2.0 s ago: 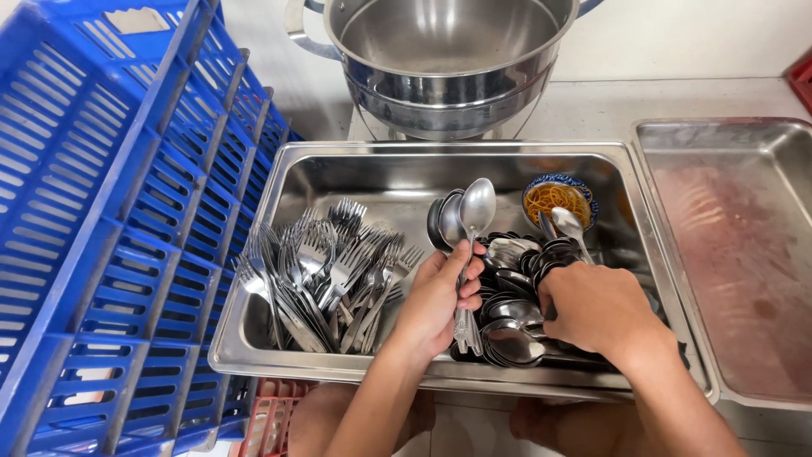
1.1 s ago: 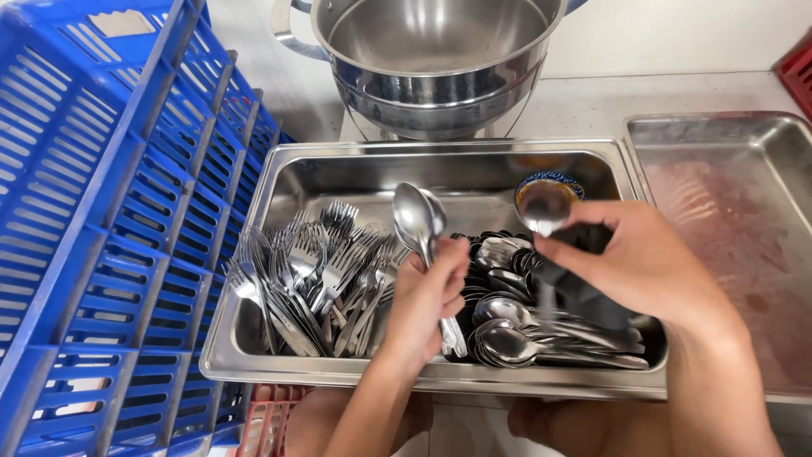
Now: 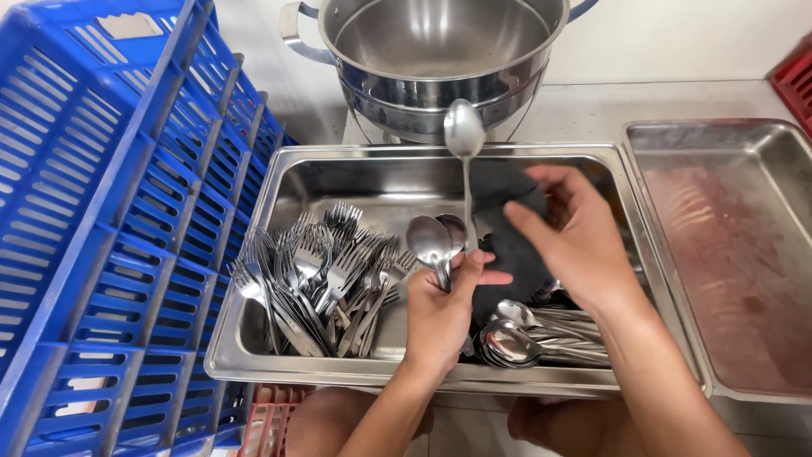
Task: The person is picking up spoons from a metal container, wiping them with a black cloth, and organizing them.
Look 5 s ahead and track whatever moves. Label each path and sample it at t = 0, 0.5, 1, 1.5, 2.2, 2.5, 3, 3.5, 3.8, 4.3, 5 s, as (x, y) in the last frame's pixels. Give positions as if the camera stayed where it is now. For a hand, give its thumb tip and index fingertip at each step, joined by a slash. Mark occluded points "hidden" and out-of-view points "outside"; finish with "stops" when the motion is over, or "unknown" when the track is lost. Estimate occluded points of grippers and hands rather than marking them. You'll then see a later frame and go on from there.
bunch of steel spoons: (441, 263) (447, 264) (475, 271) (472, 271) (472, 273) (472, 276) (471, 274) (476, 277) (483, 280) (499, 285) (494, 283)
black cloth: (507, 228) (499, 250) (498, 219) (496, 218) (485, 222) (484, 216) (483, 216) (487, 217) (493, 210) (498, 194) (513, 180)
steel spoon: (467, 178) (480, 174) (500, 187) (506, 185) (497, 189) (498, 189) (495, 191) (504, 190) (508, 208) (504, 220) (520, 218)
left hand: (480, 249)/(496, 265) (491, 252)/(492, 303) (501, 274)/(512, 302) (497, 276)/(508, 307) (500, 279)/(507, 311) (501, 280)/(506, 317) (499, 279)/(506, 314) (506, 282)/(512, 317) (513, 289)/(518, 323) (514, 304)/(521, 327) (517, 294)/(511, 332)
right hand: (505, 217)/(519, 176) (487, 242)/(494, 209) (494, 222)/(499, 191) (492, 224)/(504, 184) (491, 225)/(498, 180) (487, 220)/(498, 171) (490, 219)/(503, 169) (499, 214)/(509, 157) (511, 197)/(529, 152) (514, 189)/(535, 140) (532, 167)/(560, 130)

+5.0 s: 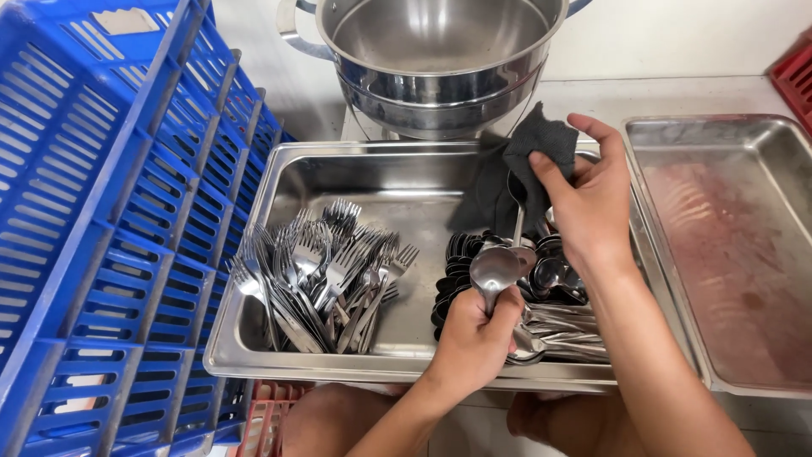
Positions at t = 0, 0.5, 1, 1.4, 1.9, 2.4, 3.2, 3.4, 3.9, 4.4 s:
bunch of steel spoons: (495, 278) (488, 270) (469, 267) (465, 257) (443, 250) (439, 249) (442, 242) (436, 239) (459, 257) (429, 253)
black cloth: (514, 175) (533, 153) (617, 170) (529, 231) (501, 270) (489, 286) (525, 275) (528, 280) (507, 250) (609, 290)
steel spoon: (520, 213) (526, 206) (501, 191) (549, 181) (482, 253) (458, 265) hidden hidden hidden hidden
left hand: (517, 289)/(512, 327) (512, 286)/(508, 325) (495, 275)/(498, 313) (473, 259)/(494, 272) (455, 240)/(464, 241) (440, 228)/(467, 244) (417, 223)/(459, 251) (412, 222)/(444, 262) (446, 228)/(464, 274) (410, 223)/(437, 265)
right hand: (532, 161)/(561, 125) (545, 147)/(585, 122) (644, 169)/(646, 166) (535, 167)/(516, 170) (475, 246)/(474, 254) (456, 264)/(464, 289) (451, 335)/(493, 332) (451, 332)/(489, 339) (475, 239)/(480, 171) (565, 298)/(563, 295)

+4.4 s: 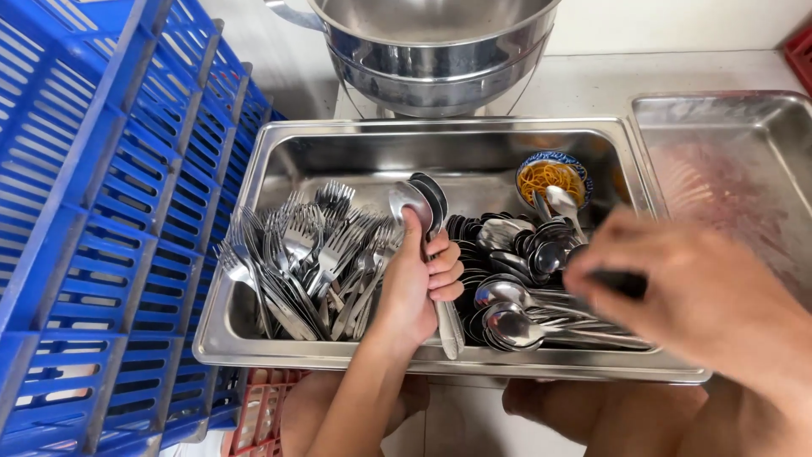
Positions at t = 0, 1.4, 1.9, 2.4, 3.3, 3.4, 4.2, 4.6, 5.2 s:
bunch of steel spoons: (428, 241) (465, 261) (435, 254) (437, 257) (447, 269) (450, 265) (478, 280) (480, 276) (489, 282)
black cloth: (618, 282) (552, 260) (590, 140) (478, 227) (489, 194) (489, 206) (474, 212) (473, 217) (481, 212)
steel spoon: hidden (542, 178) (485, 160) (489, 146) (500, 185) (496, 189) (502, 197) (494, 196) (506, 201)
left hand: (408, 210)/(436, 254) (521, 255)/(521, 258) (487, 238)/(494, 253) (495, 244)/(497, 240) (502, 261)/(501, 279) (501, 264)/(505, 272) (511, 282)/(520, 289) (515, 281)/(524, 293) (520, 289)/(524, 317)
right hand: (572, 290)/(569, 286) (532, 167)/(544, 171) (575, 154)/(609, 130) (477, 245)/(498, 166) (505, 195)/(529, 162) (501, 201)/(539, 183) (505, 194)/(546, 192) (499, 198)/(536, 189) (508, 189)/(546, 180)

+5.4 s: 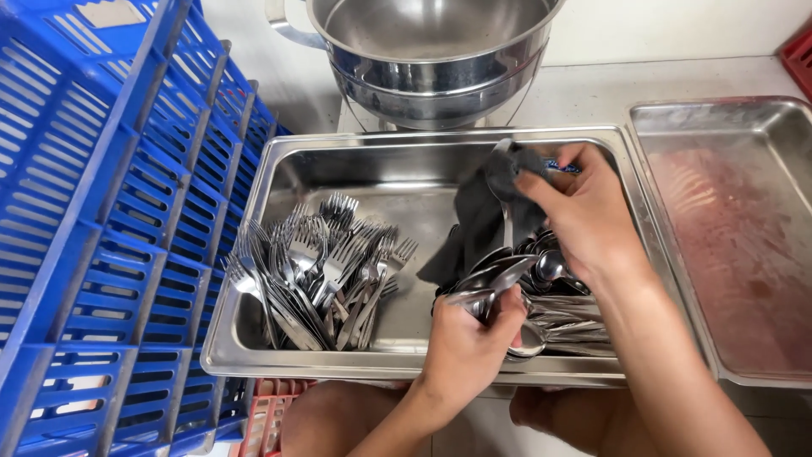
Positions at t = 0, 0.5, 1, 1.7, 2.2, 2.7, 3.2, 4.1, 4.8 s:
bunch of steel spoons: (488, 289) (488, 291) (491, 291) (483, 283) (485, 282) (483, 282) (483, 280) (458, 270) (454, 263)
black cloth: (485, 213) (505, 189) (500, 198) (503, 193) (506, 193) (511, 184) (511, 183) (517, 210) (517, 271)
steel spoon: (507, 211) (518, 215) (513, 220) (513, 216) (517, 216) (517, 212) (518, 211) (491, 198) (495, 202)
left hand: (517, 296)/(525, 315) (528, 301)/(531, 318) (525, 305)/(529, 323) (523, 299)/(526, 319) (522, 295)/(527, 319) (521, 298)/(527, 319) (520, 292)/(525, 318) (496, 274)/(500, 300) (490, 262)/(495, 288)
right hand: (516, 188)/(550, 177) (531, 170)/(570, 152) (516, 180)/(548, 158) (518, 179)/(542, 159) (521, 179)/(544, 158) (526, 169)/(554, 146) (533, 167)/(559, 152) (517, 200)/(524, 180) (500, 213)/(492, 228)

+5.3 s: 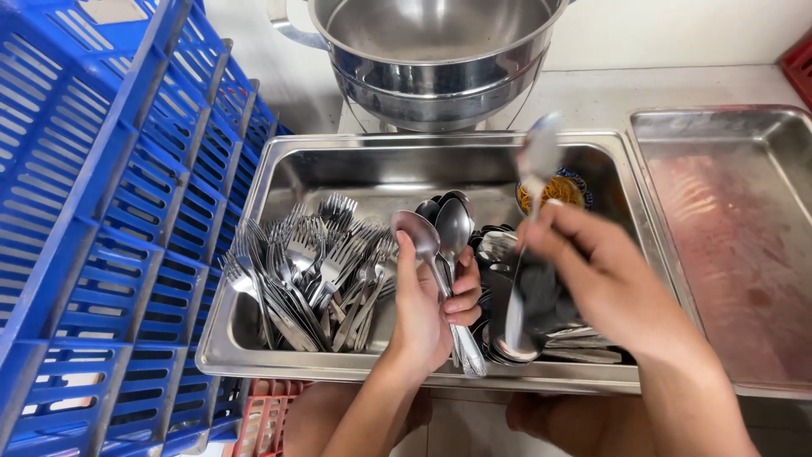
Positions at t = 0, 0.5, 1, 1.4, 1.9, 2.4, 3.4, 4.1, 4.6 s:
bunch of steel spoons: (443, 263) (438, 251) (417, 248) (409, 258) (423, 260) (436, 254) (428, 249) (467, 270) (444, 254)
black cloth: (539, 298) (498, 348) (471, 326) (530, 317) (558, 332) (562, 335) (565, 336) (499, 282) (593, 337)
steel spoon: (525, 235) (448, 273) hidden hidden hidden hidden hidden hidden hidden
left hand: (398, 232)/(464, 265) (393, 230)/(463, 257) (407, 219)/(429, 262) (397, 216)/(417, 276) (465, 236)/(436, 281) (429, 226)/(450, 265) (400, 222)/(436, 266) (475, 255)/(466, 285) (426, 226)/(451, 260)
right hand: (529, 227)/(530, 255) (451, 299)/(458, 305) (437, 335)/(480, 326) (443, 355)/(476, 339) (445, 340)/(479, 342) (455, 325)/(491, 351) (453, 324)/(489, 359) (500, 235)/(458, 187) (551, 318)/(551, 317)

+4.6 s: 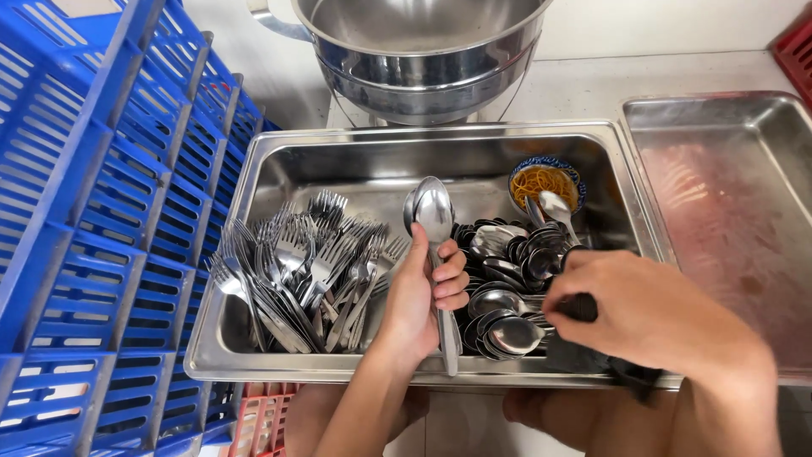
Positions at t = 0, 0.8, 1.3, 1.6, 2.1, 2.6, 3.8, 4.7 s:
bunch of steel spoons: (438, 254) (439, 255) (438, 257) (439, 261) (446, 267) (429, 264) (445, 275) (447, 284)
black cloth: (590, 336) (662, 315) (548, 278) (535, 283) (523, 264) (627, 129) (488, 223) (485, 259)
steel spoon: (546, 339) (546, 339) (532, 227) (530, 210) (518, 189) (477, 167) (497, 176) (474, 224)
left hand: (419, 225)/(445, 259) (455, 237)/(466, 236) (459, 240)/(462, 243) (476, 248)/(458, 266) (483, 252)/(484, 257) (462, 242)/(481, 251) (487, 268)/(503, 269) (483, 276)/(489, 318)
right hand: (547, 318)/(547, 316) (548, 302)/(551, 304) (533, 227)/(539, 229) (535, 200)/(542, 209) (525, 171)/(525, 177) (617, 163)/(676, 141) (482, 210)/(476, 221) (463, 244)/(453, 249)

